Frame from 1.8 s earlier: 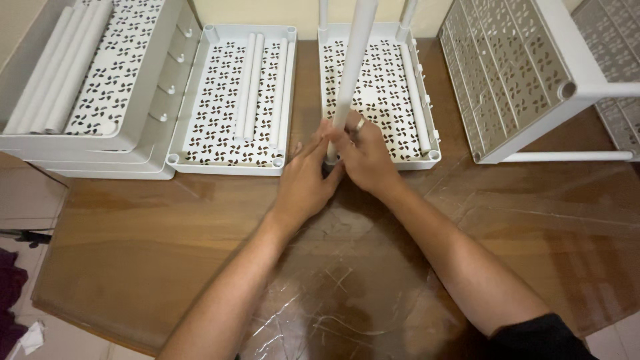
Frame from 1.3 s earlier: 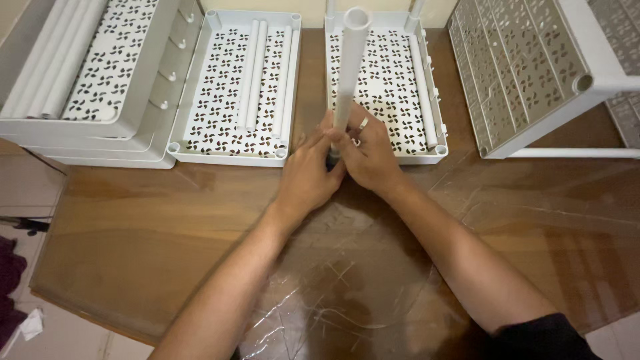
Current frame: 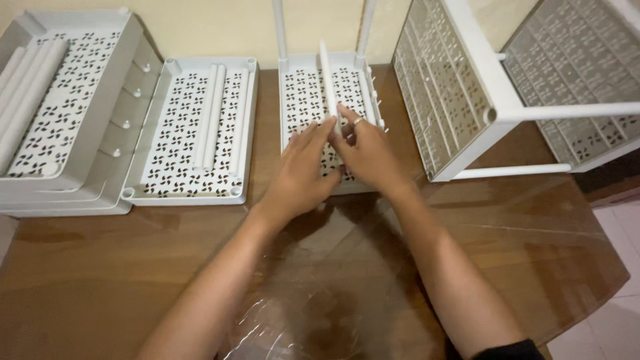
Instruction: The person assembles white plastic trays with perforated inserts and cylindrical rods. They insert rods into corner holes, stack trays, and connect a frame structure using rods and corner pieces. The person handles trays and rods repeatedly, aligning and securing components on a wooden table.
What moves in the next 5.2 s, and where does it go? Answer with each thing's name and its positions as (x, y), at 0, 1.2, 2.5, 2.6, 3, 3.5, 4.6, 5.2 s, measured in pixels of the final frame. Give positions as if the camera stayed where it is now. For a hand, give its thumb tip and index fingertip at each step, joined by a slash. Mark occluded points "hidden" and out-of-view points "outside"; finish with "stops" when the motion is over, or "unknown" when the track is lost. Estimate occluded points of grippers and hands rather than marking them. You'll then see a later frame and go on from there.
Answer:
white perforated tray with hooks: (328, 122) (327, 126) (348, 179) (348, 179) (354, 184) stops
white plastic rod: (330, 95) (362, 106) (396, 191) stops
white plastic rod: (280, 30) (280, 30) (280, 30) (280, 30) (290, 46) (293, 45) (301, 47) (295, 59)
left hand: (340, 170)/(330, 118) (349, 173)/(355, 136) (345, 224)/(322, 166) (329, 188)/(296, 140) (303, 119)/(295, 101) (299, 125)/(289, 90) (299, 131)/(290, 91) (298, 129)/(288, 96)
right hand: (332, 134)/(339, 108) (362, 152)/(359, 130) (326, 150)/(329, 123) (316, 144)/(316, 113) (290, 98)/(302, 69) (290, 86)/(292, 82) stops

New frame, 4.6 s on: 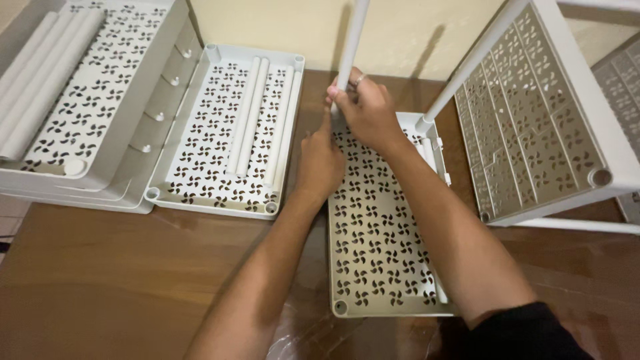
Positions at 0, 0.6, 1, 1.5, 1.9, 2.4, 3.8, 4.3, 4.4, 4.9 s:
white plastic rod: (349, 55) (340, 67) (339, 61) (334, 49) (349, 55) (362, 98) (418, 227) (423, 237) stops
white plastic rod: (472, 60) (472, 60) (472, 60) (472, 60) (472, 60) (472, 60) (472, 60) (472, 60) (472, 60) (487, 50)
left hand: (329, 145)/(324, 99) (327, 142)/(320, 104) (326, 140)/(322, 104) (327, 142)/(321, 103) (326, 136)/(323, 104) (343, 128)/(334, 86) (401, 218)/(415, 195) (408, 181)/(417, 151) (408, 170)/(415, 140) (411, 147)/(406, 106)
right hand: (331, 90)/(331, 89) (327, 89)/(329, 86) (327, 87)/(329, 85) (323, 94)/(328, 91) (334, 81)/(339, 83) (347, 131)/(356, 128) (410, 245)/(419, 218) (422, 197)/(434, 168) (423, 177)/(440, 141) (452, 80)/(450, 56)

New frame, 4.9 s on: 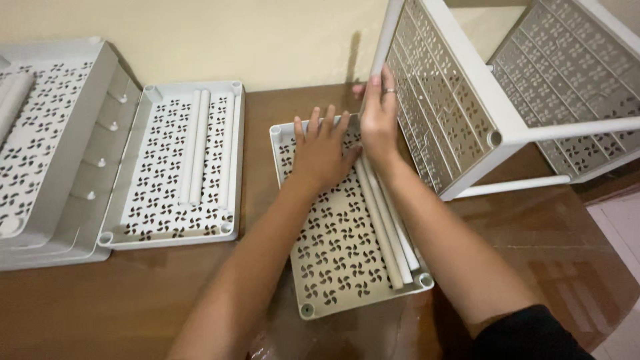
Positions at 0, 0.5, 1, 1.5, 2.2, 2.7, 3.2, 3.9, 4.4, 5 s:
white plastic rod: (382, 52) (383, 56) (380, 58) (384, 64) (384, 47) (390, 51) (380, 47) (355, 105) (339, 222) (350, 234)
left hand: (357, 147)/(345, 111) (359, 154)/(345, 114) (358, 155)/(342, 114) (360, 154)/(345, 113) (361, 154)/(345, 114) (361, 154)/(345, 114) (360, 150)/(344, 111) (352, 137)/(331, 91) (329, 194)/(327, 166) (340, 233)/(338, 193)
right hand: (374, 81)/(369, 61) (375, 78)/(361, 71) (373, 79)/(360, 71) (376, 86)/(364, 78) (373, 84)/(363, 73) (376, 85)/(365, 74) (381, 71)/(368, 58) (358, 132)/(352, 128) (339, 223)/(336, 189) (341, 237)/(345, 200)

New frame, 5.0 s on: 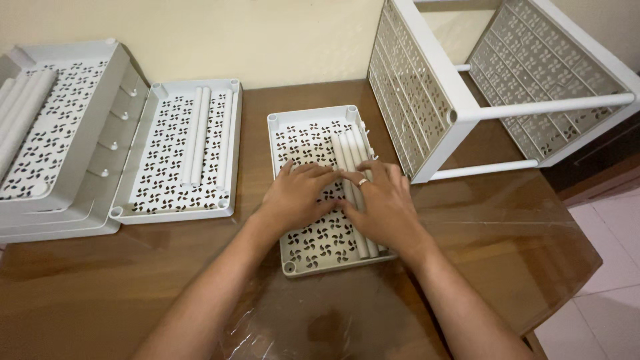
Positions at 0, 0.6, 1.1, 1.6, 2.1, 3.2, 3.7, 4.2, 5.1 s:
white perforated tray with hooks: (324, 188) (328, 190) (324, 188) (290, 175) (225, 159) (177, 150) (178, 150) (177, 149) (200, 148)
white perforated tray: (182, 152) (182, 152) (182, 152) (182, 152) (182, 152) (182, 152) (182, 152) (182, 152) (235, 212)
white plastic rod: (348, 194) (154, 145) stops
left hand: (340, 205)/(338, 171) (306, 179)/(287, 149) (273, 205)/(268, 172) (233, 193)/(230, 161) (166, 165)/(172, 144) (141, 231)/(107, 218) (150, 236)/(102, 219) (151, 236)/(109, 218) (160, 213)/(147, 199)
right hand: (340, 206)/(344, 175) (365, 183)/(375, 162) (369, 181)/(373, 163) (344, 169)/(343, 151) (283, 149)/(284, 132) (238, 139)/(240, 122) (235, 138)/(242, 121) (233, 154)/(241, 117) (257, 150)/(258, 112)

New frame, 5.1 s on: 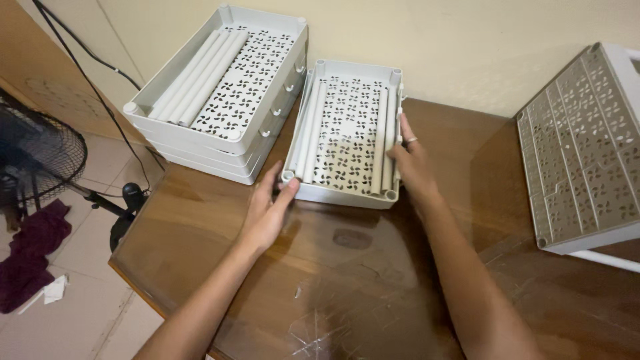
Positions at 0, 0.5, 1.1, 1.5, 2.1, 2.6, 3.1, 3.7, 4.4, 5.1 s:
white perforated tray with hooks: (346, 132) (384, 142) (391, 137) (392, 135) (388, 132) (387, 132) (371, 130) (351, 124) (342, 123) (342, 123)
white perforated tray: (340, 198) (382, 208) (390, 203) (391, 202) (389, 201) (385, 201) (363, 199) (332, 195) stops
left hand: (296, 180)/(280, 162) (339, 178)/(330, 153) (347, 174)/(337, 146) (345, 171)/(335, 144) (357, 200)/(333, 142) (344, 199)/(330, 147) (320, 194)/(301, 153) (219, 169)/(133, 131) (155, 139)/(132, 122) (149, 131)/(136, 116)
right hand: (391, 148)/(402, 111) (431, 161)/(439, 120) (436, 155)/(448, 120) (438, 141)/(444, 123) (445, 139)/(439, 126) (436, 150)/(437, 135) (419, 148)/(422, 130) (397, 145)/(401, 123) (343, 132)/(358, 103) (237, 148)/(252, 110)

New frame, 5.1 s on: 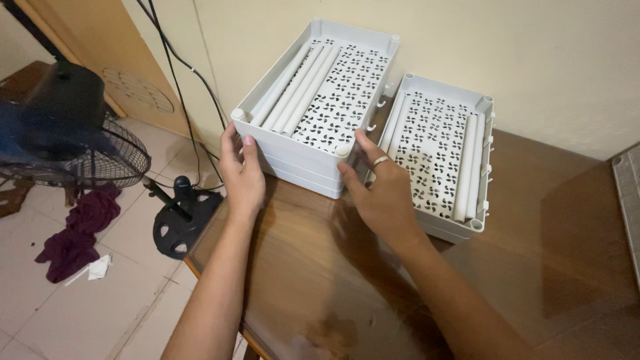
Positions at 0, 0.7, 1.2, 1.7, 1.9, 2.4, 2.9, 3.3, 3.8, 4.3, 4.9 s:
two-tier white plastic rack: (630, 205) (630, 205) (630, 205) (630, 205) (630, 205) outside outside outside outside outside outside
left hand: (248, 138)/(236, 122) (250, 138)/(239, 124) (280, 155)/(244, 127) (516, 238)/(536, 198) (632, 270)/outside outside outside (610, 278)/(619, 251) (586, 277)/(593, 256) outside outside
right hand: (339, 165)/(357, 131) (336, 166)/(356, 133) (351, 166)/(374, 127) (557, 213)/(589, 181) outside outside outside (621, 275)/outside (597, 277)/(611, 250) outside outside

